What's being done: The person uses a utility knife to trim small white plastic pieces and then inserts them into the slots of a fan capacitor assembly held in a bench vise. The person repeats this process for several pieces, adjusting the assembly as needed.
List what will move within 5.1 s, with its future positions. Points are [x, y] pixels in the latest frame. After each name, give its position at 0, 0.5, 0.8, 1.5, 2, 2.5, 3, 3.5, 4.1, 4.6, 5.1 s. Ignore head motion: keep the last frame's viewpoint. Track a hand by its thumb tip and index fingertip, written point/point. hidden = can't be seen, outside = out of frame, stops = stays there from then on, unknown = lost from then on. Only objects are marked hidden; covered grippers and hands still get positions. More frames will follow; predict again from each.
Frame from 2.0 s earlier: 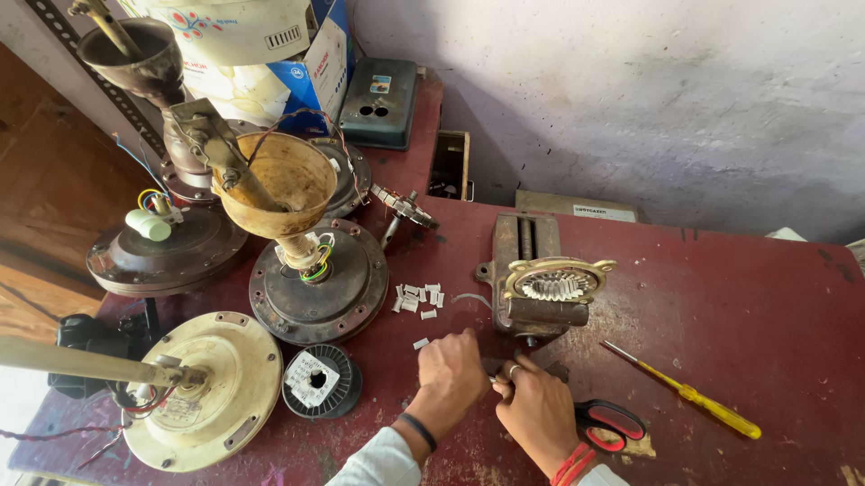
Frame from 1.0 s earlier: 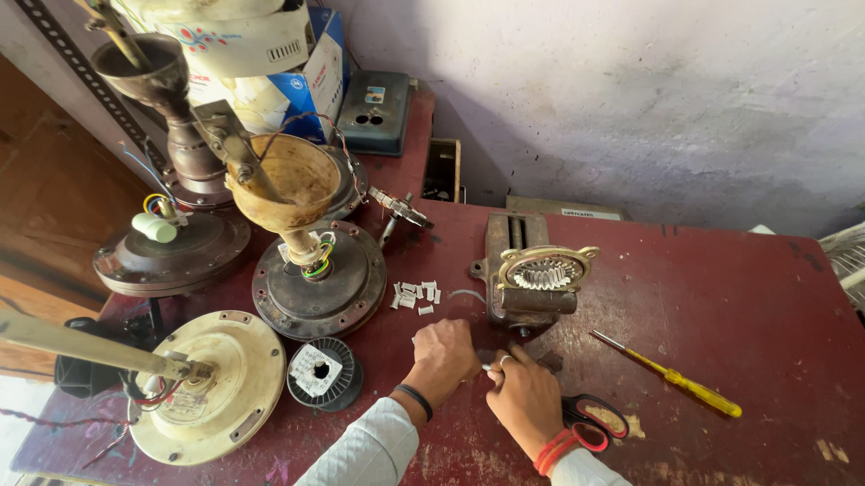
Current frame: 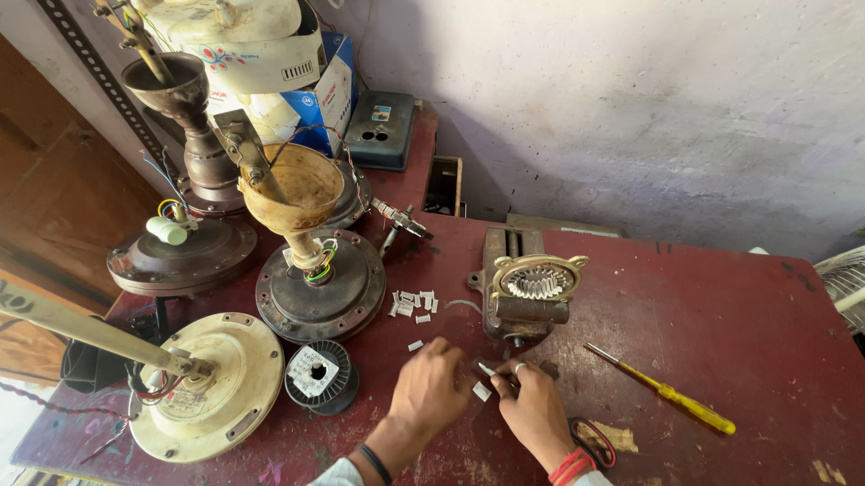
scissors with red and black handles: [568, 425] [498, 408] [586, 428] [573, 406] [561, 386] [565, 398] [558, 391] [575, 398] [564, 387] [564, 382] [560, 389]
small white plastic piece: [481, 392] [481, 394] [473, 380] [467, 366] [468, 366] [475, 365] [466, 370] [472, 370] stops
left hand: [463, 384]/[455, 368] [464, 384]/[456, 375] [464, 382]/[471, 375] [468, 361]/[455, 353] [471, 359]/[452, 351] [467, 348]/[458, 333] [472, 359]/[452, 346] [475, 363]/[455, 353] [458, 365]/[463, 357] [469, 367]/[450, 334] [468, 362]/[453, 337]
right hand: [497, 378]/[501, 378] [502, 416]/[500, 407] [511, 391]/[510, 381] [505, 385]/[497, 370] [504, 391]/[489, 365] [508, 398]/[493, 371] [504, 394]/[489, 367] [508, 383]/[499, 376] [489, 370]/[497, 368] [495, 369]/[498, 371] [491, 361]/[498, 364]

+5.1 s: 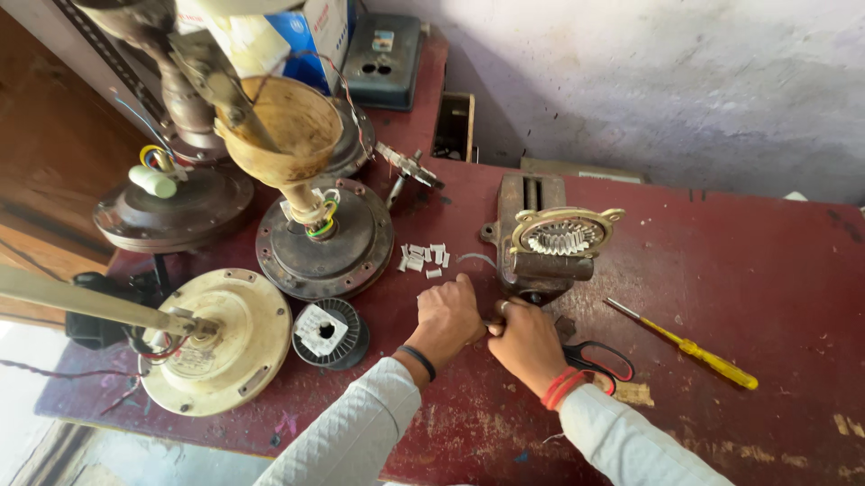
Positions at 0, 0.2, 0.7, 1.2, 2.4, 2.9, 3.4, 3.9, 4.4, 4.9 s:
scissors with red and black handles: [568, 354] [573, 361] [574, 375] [555, 330] [556, 334] [598, 373] [568, 379] [555, 335] [553, 345] [559, 342]
small white plastic piece: [476, 326] [475, 326] [465, 330] [470, 326] [470, 325] [470, 325] [467, 349] [468, 333] stops
left hand: [471, 323]/[457, 298] [465, 326]/[456, 297] [468, 346]/[450, 331] [463, 334]/[466, 318] [465, 332]/[466, 320] [457, 322]/[461, 321] [463, 357]/[464, 340] [460, 341]/[461, 330] stops
right hand: [496, 324]/[503, 327] [500, 338]/[504, 336] [499, 334]/[499, 329] [497, 337]/[488, 325] [504, 339]/[496, 331] [521, 336]/[520, 332] [496, 355]/[495, 346] [494, 344]/[490, 330] [498, 356]/[492, 347] [502, 344]/[498, 337]

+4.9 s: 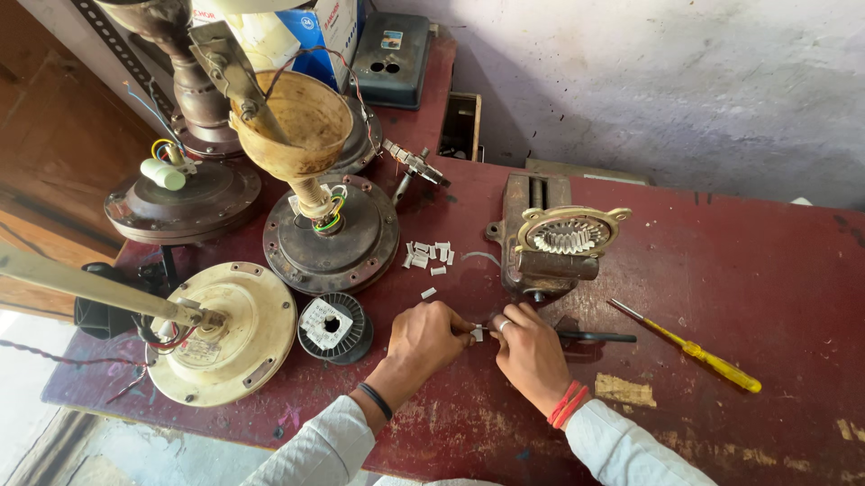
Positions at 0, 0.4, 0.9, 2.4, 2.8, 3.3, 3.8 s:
scissors with red and black handles: [565, 336] [576, 357] [645, 383] stops
small white plastic piece: [476, 333] [474, 335] [488, 330] [510, 304] [514, 304] [521, 304] [585, 274]
left hand: [471, 339]/[470, 329] [466, 339]/[470, 328] [478, 330]/[481, 327] [505, 305]/[513, 298] [504, 303]/[512, 301] [515, 308]/[518, 297] [531, 246]/[531, 226]
right hand: [507, 340]/[503, 332] [506, 354]/[503, 349] [553, 358]/[554, 341] [520, 307]/[518, 297] [523, 315]/[521, 294] [526, 319]/[527, 293] [583, 287]/[582, 271]

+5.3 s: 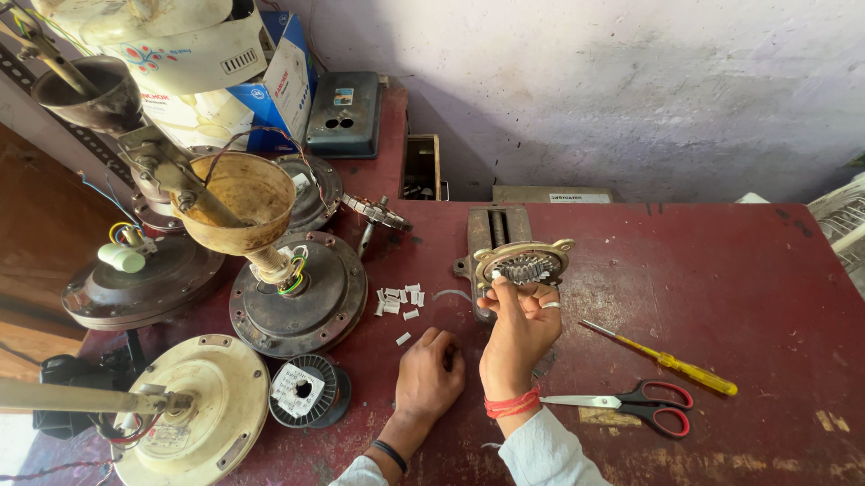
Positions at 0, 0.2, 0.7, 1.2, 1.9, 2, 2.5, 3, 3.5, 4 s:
left hand: [456, 354]/[455, 348] [456, 355]/[453, 349] [456, 354]/[454, 349] [456, 354]/[453, 348] [455, 355]/[453, 349] [456, 355]/[452, 349] [456, 357]/[454, 350] [458, 358]/[454, 352] [458, 355]/[456, 344] [488, 283]/[481, 261]
right hand: [502, 277]/[520, 287] [498, 275]/[516, 286] [498, 275]/[517, 283] [494, 274]/[508, 283] [497, 281]/[495, 279] stops

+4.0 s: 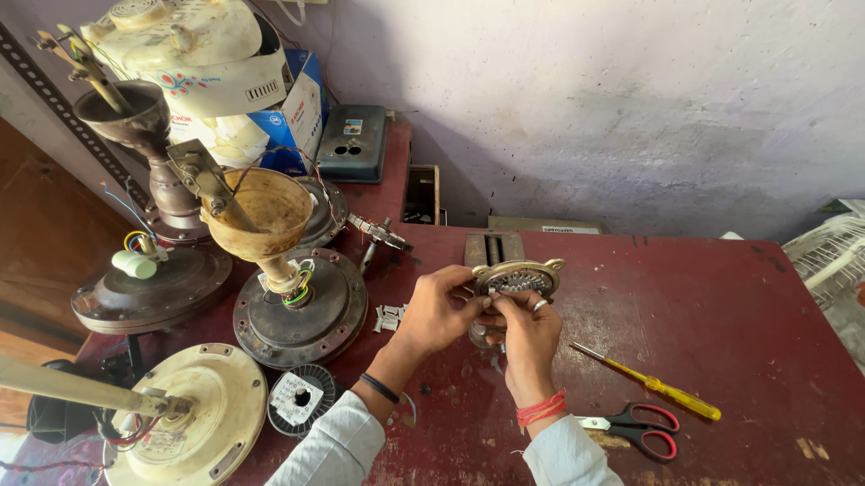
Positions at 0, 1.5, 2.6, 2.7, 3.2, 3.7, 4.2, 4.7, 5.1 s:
small white plastic piece: [402, 352] [402, 352] [402, 352] [402, 352] [402, 352] [402, 357] [402, 362] [402, 367] [416, 376]
left hand: [488, 300]/[481, 280] [501, 305]/[494, 279] [498, 298]/[493, 276] [494, 298]/[488, 274] [492, 295]/[485, 271] [439, 330]/[440, 308] [399, 364]/[409, 344] [397, 365]/[405, 350] [396, 384]/[406, 377]
right hand: [501, 295]/[498, 296] [535, 300]/[546, 265] [541, 289]/[537, 266] [540, 288]/[536, 264] [541, 290]/[539, 268] [546, 296]/[547, 274] [554, 336]/[556, 319] [557, 406]/[552, 397] [543, 419]/[534, 403]

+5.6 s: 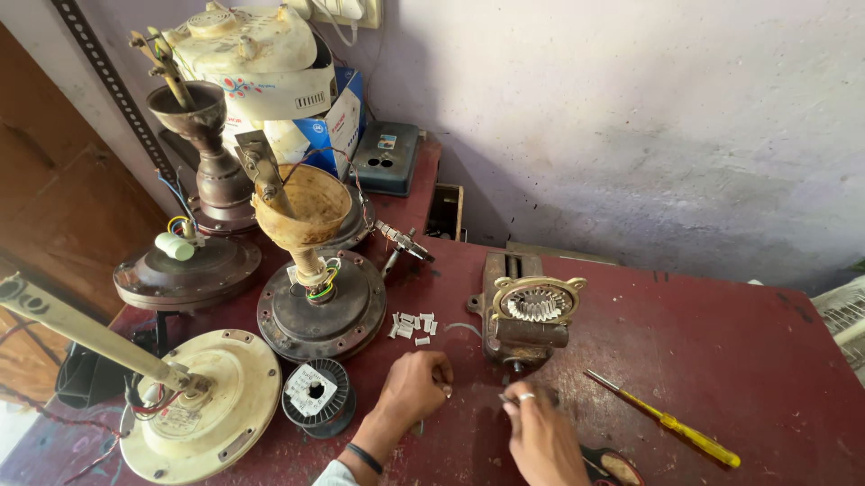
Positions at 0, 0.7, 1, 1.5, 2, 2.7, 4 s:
scissors with red and black handles: [584, 455] [546, 425] [542, 428] [539, 424] [533, 428] [547, 430] [550, 421]
small white plastic piece: [447, 392] [448, 389] [447, 388] [453, 386] [453, 386] [459, 408] [458, 389]
left hand: [445, 388]/[445, 380] [451, 378]/[430, 351] [443, 363]/[431, 348] [454, 364]/[445, 358] [457, 367]/[448, 359] [456, 372]/[455, 362] [454, 375]/[452, 366]
right hand: [516, 410]/[512, 394] [475, 396]/[471, 390] [471, 399]/[467, 391] [477, 411]/[470, 392] [467, 409]/[461, 394] [479, 422]/[465, 404] [485, 397]/[480, 381]

